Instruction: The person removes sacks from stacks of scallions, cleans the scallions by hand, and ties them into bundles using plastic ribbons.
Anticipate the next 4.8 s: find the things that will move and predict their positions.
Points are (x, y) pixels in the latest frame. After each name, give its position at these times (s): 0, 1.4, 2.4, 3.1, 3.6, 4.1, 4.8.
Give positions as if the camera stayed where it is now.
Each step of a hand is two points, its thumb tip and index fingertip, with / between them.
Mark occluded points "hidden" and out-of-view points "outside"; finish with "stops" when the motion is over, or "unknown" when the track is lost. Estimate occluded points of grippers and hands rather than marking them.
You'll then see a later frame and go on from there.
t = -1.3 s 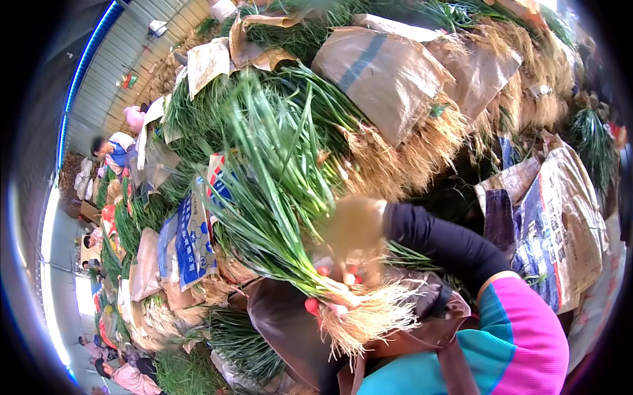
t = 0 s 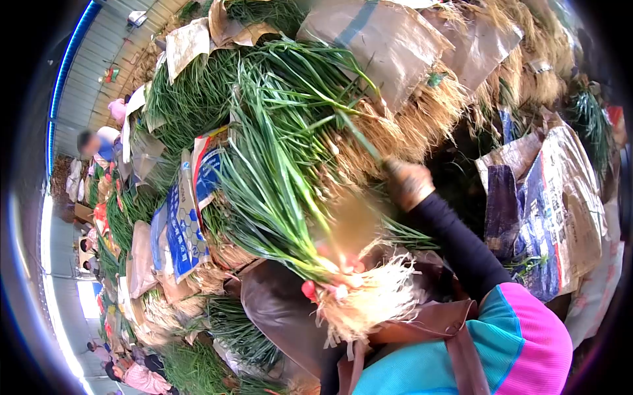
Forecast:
bunch of scallions: (292, 237) (302, 220) (299, 189) (151, 391) (250, 337) (262, 325) (260, 322)
left hand: (307, 283)/(322, 245) (318, 261)/(332, 222) (363, 188)/(371, 169) (155, 377)/(151, 380) (256, 328)/(257, 318) (274, 331)/(281, 329) (286, 308)/(287, 316)
right hand: (395, 179)/(390, 173) (350, 221)/(345, 210) (392, 147)/(388, 119) (232, 294)/(223, 277) (260, 319)/(258, 316) (282, 297)/(280, 296) (270, 307)/(269, 305)

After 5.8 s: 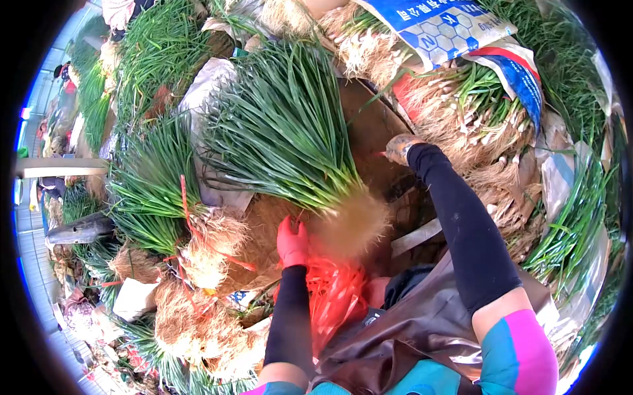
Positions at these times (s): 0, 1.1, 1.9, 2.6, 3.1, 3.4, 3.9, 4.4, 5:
bunch of scallions: (307, 163) (301, 152) (300, 142) (321, 164) (326, 157) (336, 157) (361, 150) (332, 153) (339, 151)
red plastic ribbon: (379, 154) (332, 175) (349, 148) (353, 152) (356, 154) (356, 157) (349, 154) (375, 155) (377, 150)
left hand: (303, 221)/(295, 215) (314, 196)/(311, 199) (373, 189)/(373, 176) (355, 202)/(355, 207) (356, 163)/(360, 172) (356, 166)/(360, 175) (345, 164)/(352, 170) (378, 163)/(381, 172) (379, 156)/(382, 168)
right hand: (386, 156)/(392, 155) (322, 197)/(321, 191) (342, 191)/(336, 183) (372, 124)/(370, 134) (371, 198)/(364, 184) (434, 151)/(424, 134) (458, 152)/(446, 125) (437, 149)/(440, 129) (450, 157)/(440, 149)

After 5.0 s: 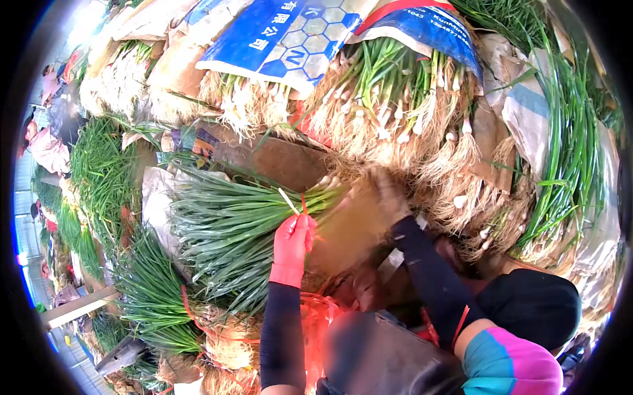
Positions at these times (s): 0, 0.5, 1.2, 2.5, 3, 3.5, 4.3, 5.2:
bunch of scallions: (272, 222) (266, 227) (254, 235) (258, 229) (249, 225) (265, 223) (257, 230) (259, 225)
red plastic ribbon: (300, 210) (283, 220) (267, 249) (305, 205) (303, 205) (301, 200) (271, 184) (271, 184)
left hand: (304, 216)/(314, 225) (288, 225)/(298, 235) (335, 235)/(331, 218) (291, 207)/(297, 199) (289, 201)/(289, 187) (284, 188)/(285, 185) (301, 225)/(287, 201) (298, 213)/(289, 192)
right hand: (383, 172)/(371, 164) (378, 167)/(368, 152) (302, 243)/(297, 227) (296, 196)/(297, 191) (310, 192)/(310, 191) (295, 175)/(298, 176) (293, 209)/(268, 189) (306, 236)/(312, 234)

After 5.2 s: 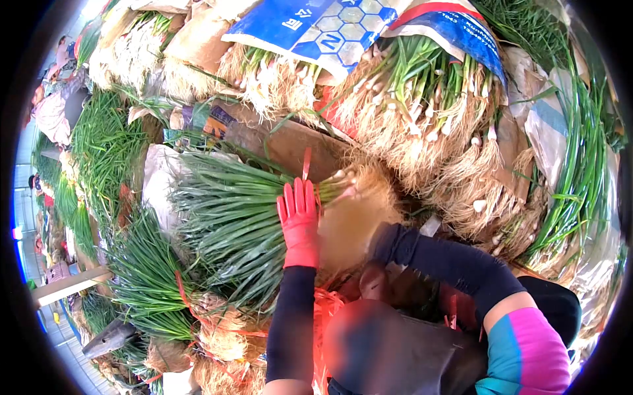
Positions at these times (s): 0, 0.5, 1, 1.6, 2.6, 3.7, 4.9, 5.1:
bunch of scallions: (272, 212) (263, 210) (271, 205) (242, 189) (272, 196) (267, 198) (287, 224) (283, 232)
left hand: (314, 204)/(306, 181) (328, 211)/(307, 162) (320, 204)/(313, 169) (318, 181)/(308, 143) (310, 188)/(317, 201) (314, 180)/(314, 160) (332, 284)/(343, 265) (339, 285)/(357, 269)
right hand: (323, 228)/(329, 227) (302, 141)/(302, 149) (334, 205)/(332, 195) (305, 110)/(299, 115) (326, 158)/(320, 167) (335, 195)/(327, 195) (333, 252)/(336, 243) (351, 248)/(355, 239)

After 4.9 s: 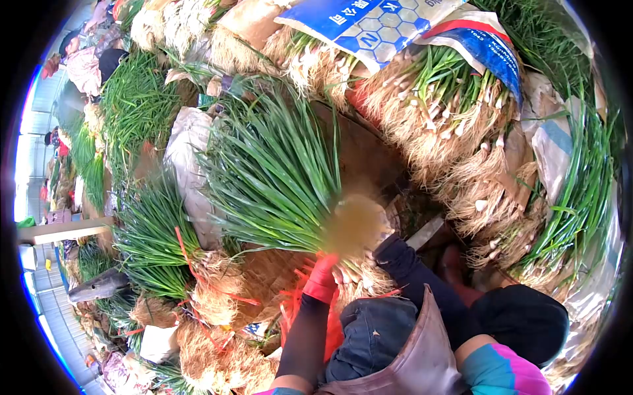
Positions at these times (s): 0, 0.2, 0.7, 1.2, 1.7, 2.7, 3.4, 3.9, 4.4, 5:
bunch of scallions: (302, 197) (297, 203) (303, 187) (306, 195) (148, 253) (170, 262) stops
red plastic ribbon: hidden hidden hidden (332, 248) (147, 295) (162, 291) (162, 291) (162, 291) hidden hidden
red plastic ribbon: hidden hidden hidden hidden hidden hidden (321, 240) (336, 193) (376, 162) (376, 162)
left hand: (334, 256)/(347, 243) (341, 254)/(360, 245) (356, 245)/(356, 241) (346, 248)/(351, 240) (142, 305)/(165, 278) (256, 307)/(250, 307) (318, 289)/(321, 286) (302, 249)/(297, 240) (411, 280)/(423, 287) (428, 306)/(411, 286)
right hand: (341, 224)/(346, 218) (359, 222)/(363, 217) (326, 222)/(332, 212) (381, 210)/(382, 204) (319, 259)/(318, 249) (295, 267)/(290, 258) (328, 242)/(325, 232) (383, 138)/(381, 139) (517, 171)/(516, 153) (471, 365)/(471, 355)

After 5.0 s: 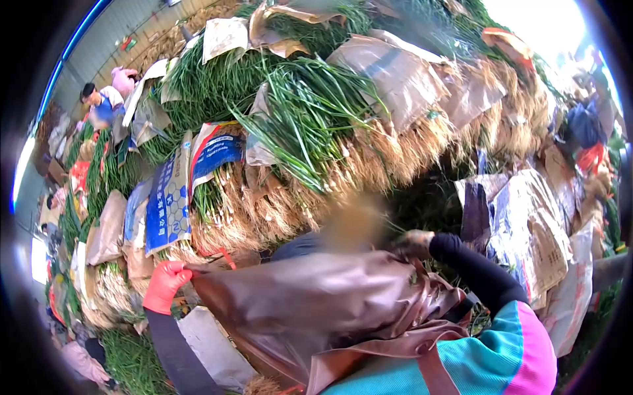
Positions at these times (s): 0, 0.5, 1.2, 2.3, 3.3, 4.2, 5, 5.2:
beige sack with blue stripe: (393, 79) (393, 79) (393, 79) (393, 79) (381, 56) (352, 31) stops
left hand: (195, 277)/(194, 279) (250, 210)/(249, 202) (310, 177)/(312, 183) (310, 210)/(311, 205) (294, 122)/(295, 128) (291, 113)/(296, 119) (283, 126)/(283, 126) (277, 139)/(274, 139)
right hand: (394, 252)/(393, 248) (320, 199)/(314, 191) (321, 153)/(322, 120) (386, 218)/(383, 213) (345, 79)/(351, 74) (333, 107)/(332, 105) (348, 79)/(352, 61) (350, 71)/(359, 65)

